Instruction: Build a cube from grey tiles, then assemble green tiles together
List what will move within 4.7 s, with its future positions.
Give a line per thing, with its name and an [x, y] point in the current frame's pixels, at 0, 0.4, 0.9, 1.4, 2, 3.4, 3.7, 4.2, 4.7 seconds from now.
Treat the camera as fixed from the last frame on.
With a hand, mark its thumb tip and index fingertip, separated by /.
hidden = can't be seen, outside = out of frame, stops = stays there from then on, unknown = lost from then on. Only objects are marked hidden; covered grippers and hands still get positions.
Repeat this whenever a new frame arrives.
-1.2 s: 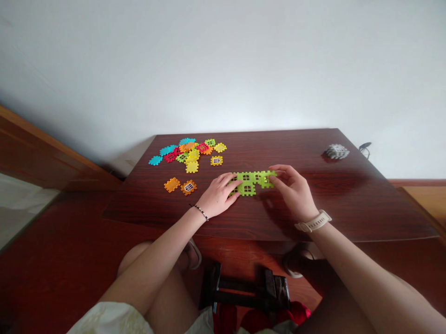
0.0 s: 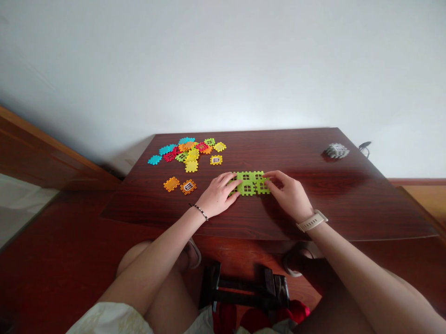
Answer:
right hand: [267, 182]/[264, 178] [265, 184]/[262, 181] [265, 185]/[262, 183] [264, 186]/[261, 184] [263, 189]/[256, 188] [260, 191]/[255, 190] [259, 192]/[254, 190] stops

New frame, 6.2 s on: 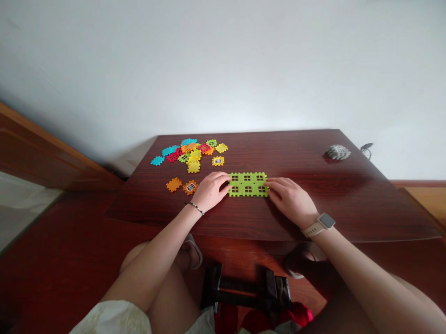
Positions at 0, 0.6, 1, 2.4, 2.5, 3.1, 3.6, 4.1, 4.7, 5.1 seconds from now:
green window tile: [183, 159] [183, 159] [183, 159] [179, 165] [180, 165] [182, 162] [227, 175] [244, 191] [239, 195] [240, 196]
left hand: [230, 186]/[232, 182] [231, 188]/[234, 185] [220, 176]/[223, 176] [184, 169]/[180, 164] [186, 170]/[180, 166] [185, 166]/[180, 154] [226, 183]/[228, 165] [244, 200]/[246, 179] [238, 203]/[242, 185] [239, 204]/[241, 187]
right hand: [269, 190]/[262, 186] [268, 190]/[262, 188] [268, 190]/[261, 186] [261, 190]/[261, 180] [261, 190]/[261, 180] [262, 190]/[260, 179] [263, 188]/[260, 175] [249, 201]/[247, 182] [248, 201]/[243, 191] [249, 201]/[245, 194]

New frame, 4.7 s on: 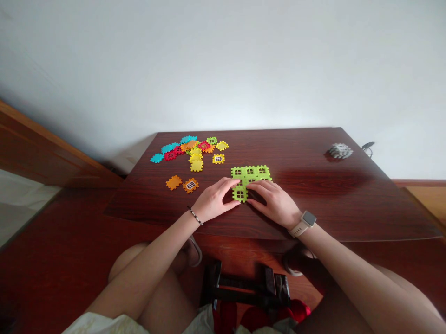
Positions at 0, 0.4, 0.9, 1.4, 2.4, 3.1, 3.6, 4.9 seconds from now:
left hand: [238, 202]/[243, 183] [239, 202]/[241, 185] [239, 203]/[242, 189] [239, 203]/[241, 190] [239, 202]/[240, 197] stops

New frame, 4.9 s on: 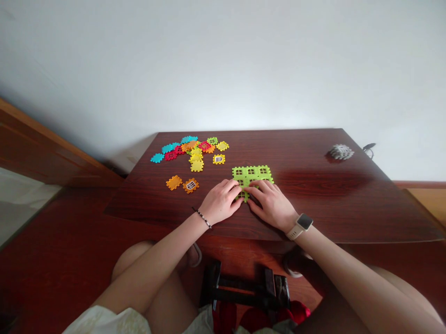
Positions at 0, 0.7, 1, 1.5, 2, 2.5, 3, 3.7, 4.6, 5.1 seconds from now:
green window tile: hidden hidden hidden hidden hidden [197, 149] [197, 149] [199, 153] [206, 165] [208, 170]
yellow tile: [197, 166] [197, 166] [197, 166] [197, 166] [199, 165] [190, 166] [170, 169] stops
yellow tile: [197, 154] [197, 154] [197, 154] [197, 154] [196, 154] [188, 155] [172, 165] stops
red tile: [205, 146] [205, 146] [205, 146] [205, 146] [205, 146] [205, 146] [205, 146] [206, 147] [214, 156] [214, 156]
orange tile: [193, 145] [193, 145] [193, 145] [193, 145] [193, 145] [193, 145] [193, 145] [194, 147] [197, 156] [199, 157]
left hand: [242, 198]/[241, 195] [241, 198]/[243, 193] [241, 198]/[242, 194] [241, 197]/[243, 193] [209, 164]/[205, 154] [194, 166]/[192, 157] [200, 160]/[199, 152] [204, 163]/[204, 157] [205, 171]/[205, 172] [209, 176]/[209, 167]

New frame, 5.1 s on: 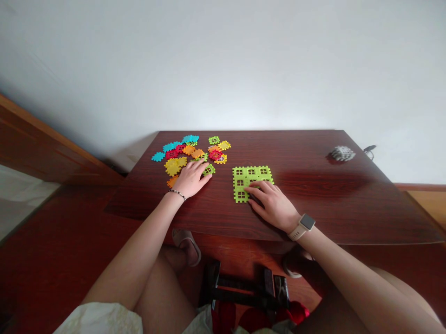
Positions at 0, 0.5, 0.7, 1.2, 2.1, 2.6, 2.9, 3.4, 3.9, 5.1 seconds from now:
green window tile: [214, 140] [214, 140] [214, 140] [214, 140] [214, 140] [214, 140] [214, 140] [214, 140] [216, 140] [245, 184]
green window tile: [203, 174] [213, 189] stops
green window tile: [192, 143] [192, 143] [192, 143] [192, 143] [199, 146] [201, 151] [199, 169] [200, 180] stops
blue tile: [193, 138] [193, 138] [193, 138] [193, 138] [199, 141] [206, 148] [206, 157] stops
left hand: [211, 175]/[211, 166] [207, 174]/[213, 170] [196, 166]/[200, 161] [190, 154]/[193, 151] [203, 150]/[198, 151] [205, 155]/[204, 146] [205, 171]/[206, 161] [208, 153]/[210, 148] [215, 145]/[218, 139] [239, 179]/[244, 183]
right hand: [250, 200]/[244, 191] [250, 199]/[245, 191] [267, 187]/[256, 180] [269, 188]/[262, 173] [269, 188]/[261, 180] [276, 184]/[269, 174] [274, 185]/[267, 176] [271, 185]/[264, 176] [270, 186]/[263, 180] [261, 191]/[259, 171]

